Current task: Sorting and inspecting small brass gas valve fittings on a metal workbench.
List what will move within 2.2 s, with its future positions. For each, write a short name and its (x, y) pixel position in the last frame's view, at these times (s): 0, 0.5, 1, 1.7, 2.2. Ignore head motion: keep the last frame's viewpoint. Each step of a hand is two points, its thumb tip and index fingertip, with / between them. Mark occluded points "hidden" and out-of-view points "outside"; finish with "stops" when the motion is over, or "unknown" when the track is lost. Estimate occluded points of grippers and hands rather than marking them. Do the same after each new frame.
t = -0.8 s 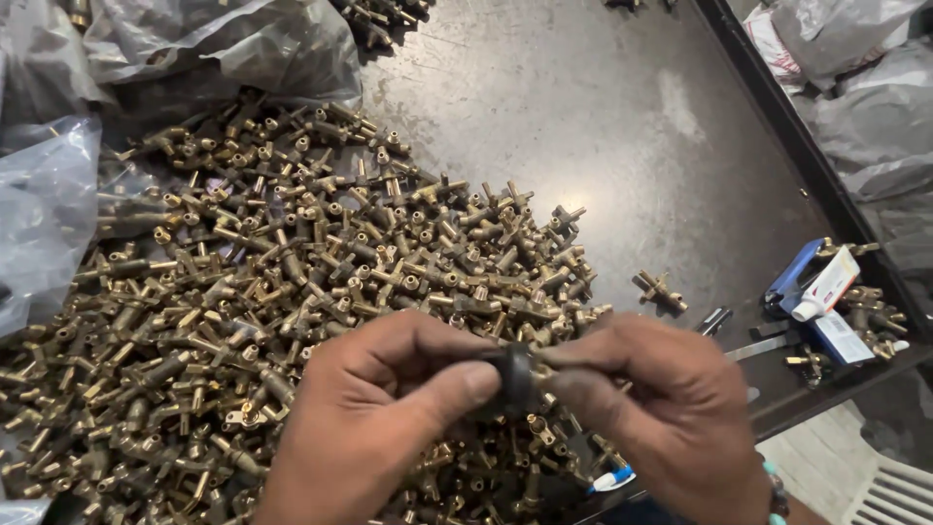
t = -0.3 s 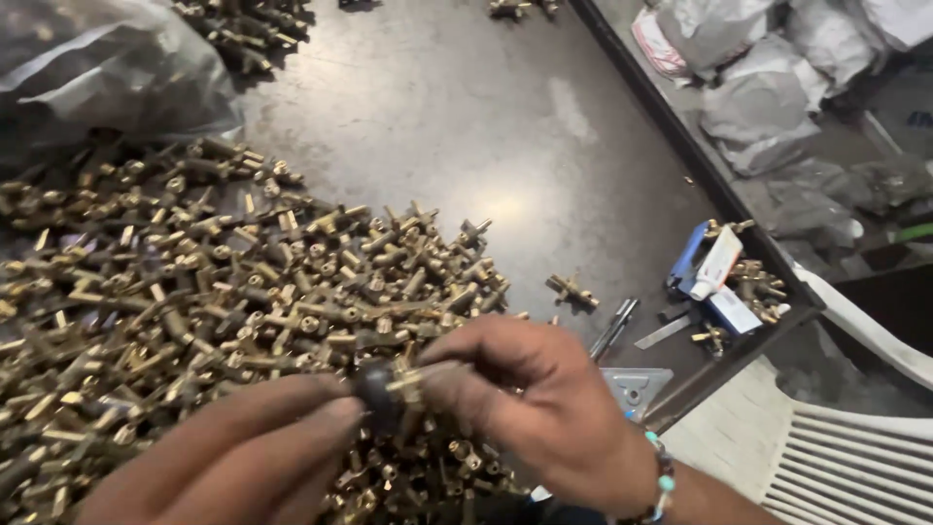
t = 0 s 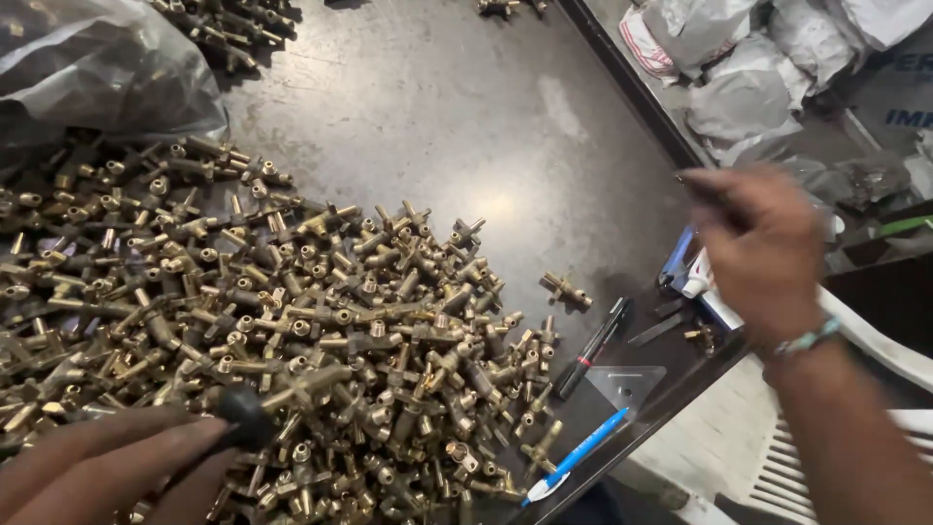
black round knob: (245, 419) (264, 413) (263, 402) (434, 440) (428, 459)
brass valve fitting: (717, 227) (730, 219) (741, 212) (503, 396) (473, 438)
left hand: (226, 450)/(204, 419) (240, 447)/(221, 412) (244, 437)/(219, 404) (418, 477)/(396, 444) (410, 495)/(396, 463)
right hand: (690, 216)/(683, 180) (720, 252)/(699, 223) (730, 223)/(732, 209) (542, 395)/(509, 361) (506, 453)/(496, 422)

